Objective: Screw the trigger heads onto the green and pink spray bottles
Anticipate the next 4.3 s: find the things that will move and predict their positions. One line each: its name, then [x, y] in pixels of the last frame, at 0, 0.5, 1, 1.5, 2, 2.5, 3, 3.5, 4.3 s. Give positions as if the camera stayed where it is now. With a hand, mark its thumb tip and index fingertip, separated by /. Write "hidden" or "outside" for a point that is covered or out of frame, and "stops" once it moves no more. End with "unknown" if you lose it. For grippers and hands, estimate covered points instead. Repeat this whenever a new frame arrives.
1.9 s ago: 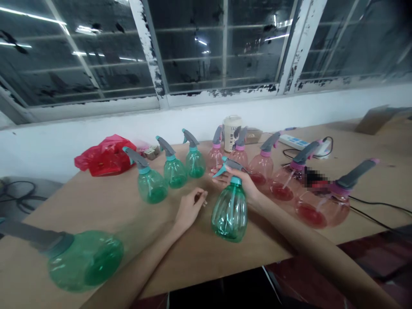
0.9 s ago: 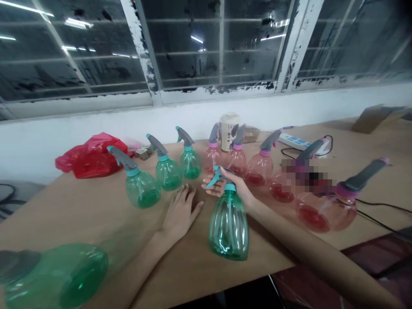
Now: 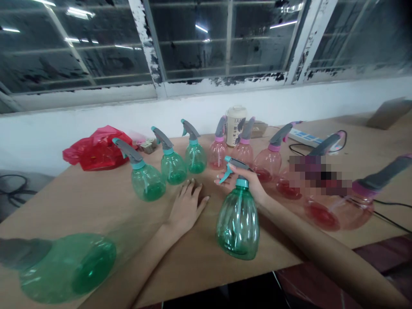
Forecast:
green spray bottle with grey trigger head: [239, 215] [234, 216] [236, 223] [238, 226] [232, 220] [238, 228] [241, 227] [237, 222] [237, 226]
right hand: [230, 166]/[226, 170] [230, 164]/[221, 170] [227, 169]/[217, 175] [227, 169]/[221, 175] [223, 169]/[217, 177] [221, 175]/[212, 181] [223, 173]/[218, 180] [224, 168]/[217, 177] [224, 169]/[217, 180]

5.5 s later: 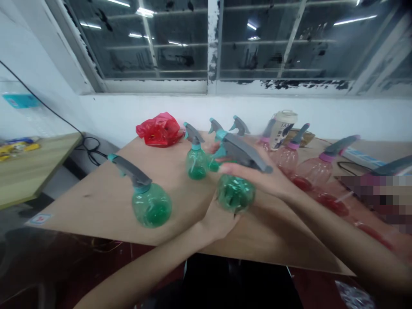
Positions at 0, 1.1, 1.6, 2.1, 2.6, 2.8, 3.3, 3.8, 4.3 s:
green spray bottle with grey trigger head: [236, 180] [179, 175] stops
green spray bottle with grey trigger head: [196, 158] [196, 158] [196, 158] [202, 160] [258, 176] [271, 179] [267, 177] [260, 172] [261, 181]
left hand: [243, 209]/[243, 193] [240, 232]/[237, 210] [239, 230]/[236, 210] [239, 230]/[235, 210] [239, 229]/[240, 213] [244, 211]/[242, 198] [244, 191]/[244, 184] [232, 185]/[242, 184] [229, 183]/[240, 182]
right hand: [218, 169]/[216, 150] [156, 169]/[164, 141] [200, 143]/[206, 140] [193, 145]/[202, 146] [255, 163]/[264, 165] [273, 168]/[271, 159] [260, 160]/[253, 147] [254, 156]/[242, 143] [252, 147]/[245, 149]

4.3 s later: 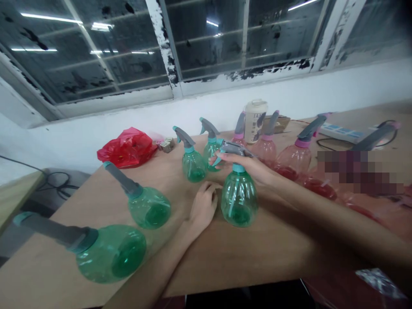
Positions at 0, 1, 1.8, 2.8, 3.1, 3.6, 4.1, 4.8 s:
green spray bottle with grey trigger head: [239, 191] [243, 204] [240, 206] [245, 207] [242, 206] [238, 203] [238, 203] [249, 212]
left hand: [212, 195]/[224, 190] [218, 191]/[224, 186] [217, 191]/[221, 184] [222, 194]/[224, 185] stops
right hand: [219, 156]/[213, 158] [220, 152]/[218, 160] [219, 157]/[212, 168] [221, 154]/[220, 167] [220, 154]/[217, 165] [218, 156]/[212, 162] [219, 155]/[213, 162] [217, 162]/[213, 175]

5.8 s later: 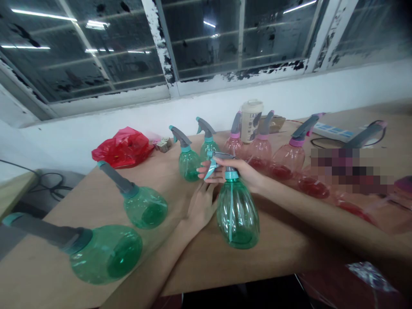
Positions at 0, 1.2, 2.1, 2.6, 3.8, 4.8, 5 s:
green spray bottle with grey trigger head: [237, 207] [239, 208] [241, 208] [240, 191] [171, 178] stops
left hand: [217, 194]/[220, 186] [220, 193]/[219, 185] [219, 194]/[220, 184] [220, 199]/[222, 186] [242, 218]/[240, 209] [242, 216]/[238, 203] [242, 217]/[238, 204]
right hand: [214, 159]/[203, 164] [212, 162]/[205, 169] [219, 152]/[220, 168] [219, 166]/[210, 159] [140, 160]/[149, 155] [190, 157]/[196, 154] [181, 157]/[190, 151]

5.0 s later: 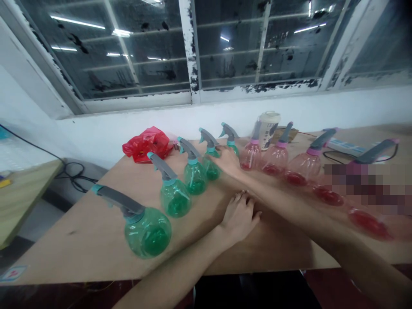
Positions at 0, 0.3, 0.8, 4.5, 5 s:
green spray bottle with grey trigger head: [212, 160] [215, 163] [260, 180] [261, 190] [261, 188]
left hand: [261, 214]/[256, 202] [260, 213]/[256, 202] [284, 236]/[277, 225] unknown
right hand: [206, 154]/[212, 150] [208, 158]/[216, 156] [258, 173]/[258, 153] [240, 143]/[229, 152] [242, 139]/[231, 150]

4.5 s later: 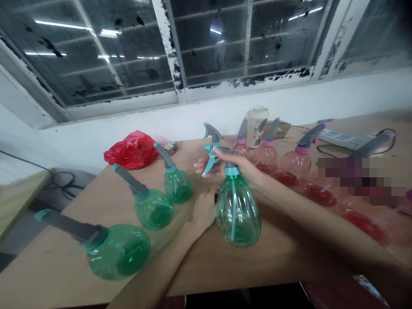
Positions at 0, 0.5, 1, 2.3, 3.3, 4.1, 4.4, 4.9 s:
green spray bottle with grey trigger head: [237, 203] [239, 200] [245, 204] [241, 192] [243, 182] [250, 184] [259, 188] [258, 186]
right hand: [214, 151]/[204, 161] [217, 146]/[207, 158] [215, 151]/[209, 166] [222, 141]/[219, 156] [228, 135]/[217, 143] [230, 167]/[225, 155] [242, 178]/[239, 154] [257, 201]/[257, 171]

